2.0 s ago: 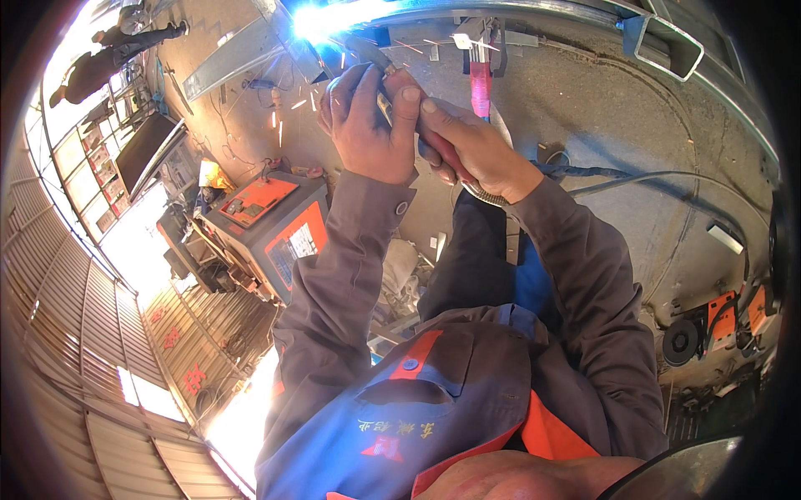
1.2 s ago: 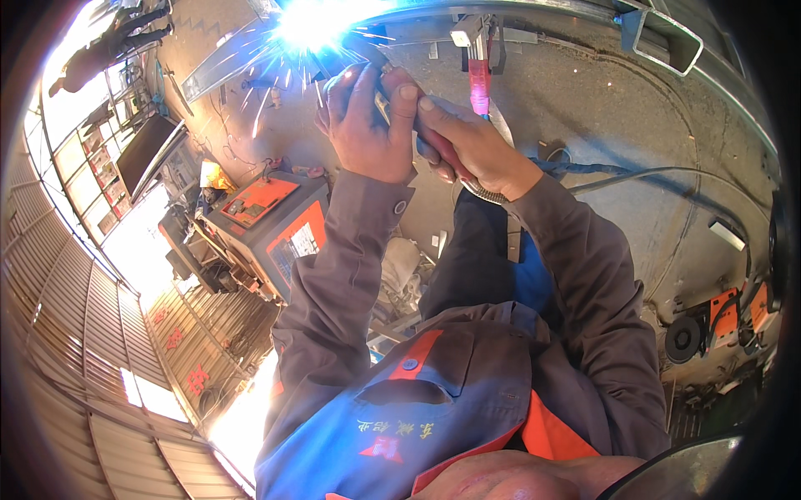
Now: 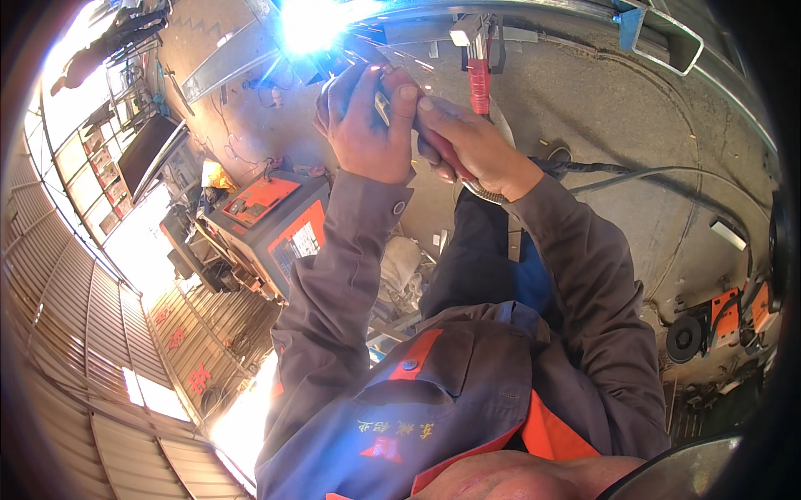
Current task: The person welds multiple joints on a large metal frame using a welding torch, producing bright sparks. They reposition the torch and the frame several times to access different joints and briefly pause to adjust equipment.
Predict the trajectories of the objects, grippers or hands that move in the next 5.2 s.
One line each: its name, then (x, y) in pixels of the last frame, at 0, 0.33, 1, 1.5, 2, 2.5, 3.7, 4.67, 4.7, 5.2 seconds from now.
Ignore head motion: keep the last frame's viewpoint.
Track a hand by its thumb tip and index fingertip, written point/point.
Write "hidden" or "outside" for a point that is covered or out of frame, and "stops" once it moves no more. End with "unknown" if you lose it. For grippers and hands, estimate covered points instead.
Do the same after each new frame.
red-handled welding torch: (417, 109) (417, 109) (417, 109) (418, 110) (417, 109) (419, 110) (668, 297) (730, 351) (733, 351) (726, 365)
left hand: (417, 93)/(376, 68) (415, 91)/(375, 69) (417, 91)/(377, 68) (418, 92)/(375, 69) (417, 91)/(377, 69) (417, 90)/(377, 70) (408, 80)/(395, 75) (411, 202)/(399, 183) (427, 220)/(413, 201) unknown
right hand: (424, 98)/(417, 134) (422, 97)/(419, 135) (424, 95)/(409, 130) (424, 97)/(417, 134) (425, 96)/(416, 131) (425, 96)/(410, 128) (626, 284)/(652, 252) (716, 330)/(712, 322) (719, 331)/(715, 323) (722, 342)/(718, 338)

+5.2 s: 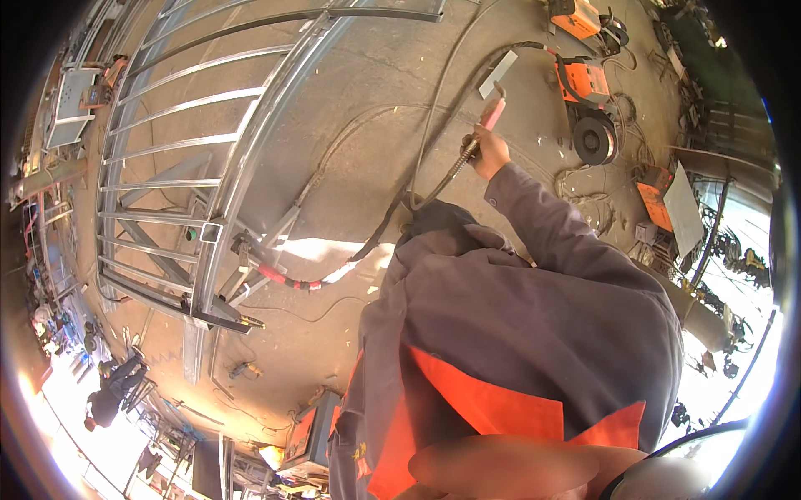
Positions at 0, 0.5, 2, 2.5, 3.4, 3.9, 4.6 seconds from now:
red-handled welding torch: (492, 115) (536, 112) (389, 51) stops
right hand: (475, 126)/(474, 132) (522, 109)/(520, 114) (449, 81)/(450, 87) (414, 152)/(425, 152) (362, 290)/(366, 283) (382, 319)/(381, 311) (405, 271)/(410, 265)

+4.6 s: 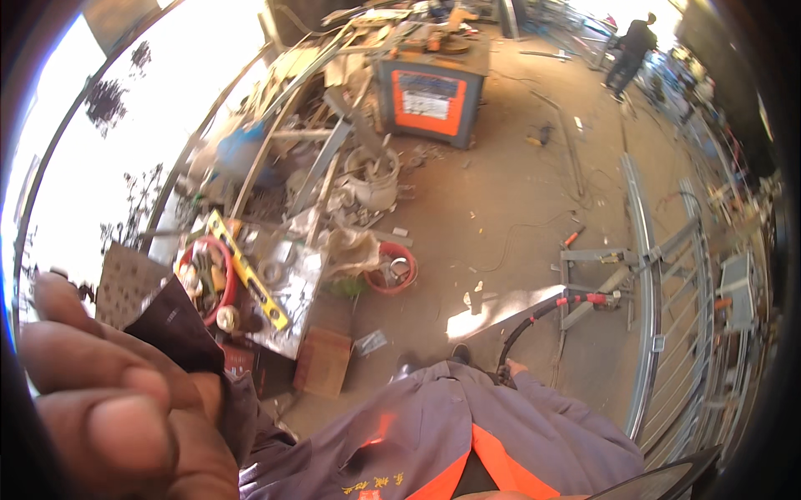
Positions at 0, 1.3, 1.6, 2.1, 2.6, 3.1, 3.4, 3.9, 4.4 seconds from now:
left hand: (161, 457)/(134, 405) (719, 288)/(726, 263) unknown
right hand: (507, 358)/(503, 364) (529, 372)/(522, 378) (523, 365)/(514, 370) (520, 370)/(510, 373) (505, 368)/(504, 369) (517, 363)/(508, 370) (521, 363)/(510, 371) (514, 364)/(509, 371) (507, 371)/(507, 371)

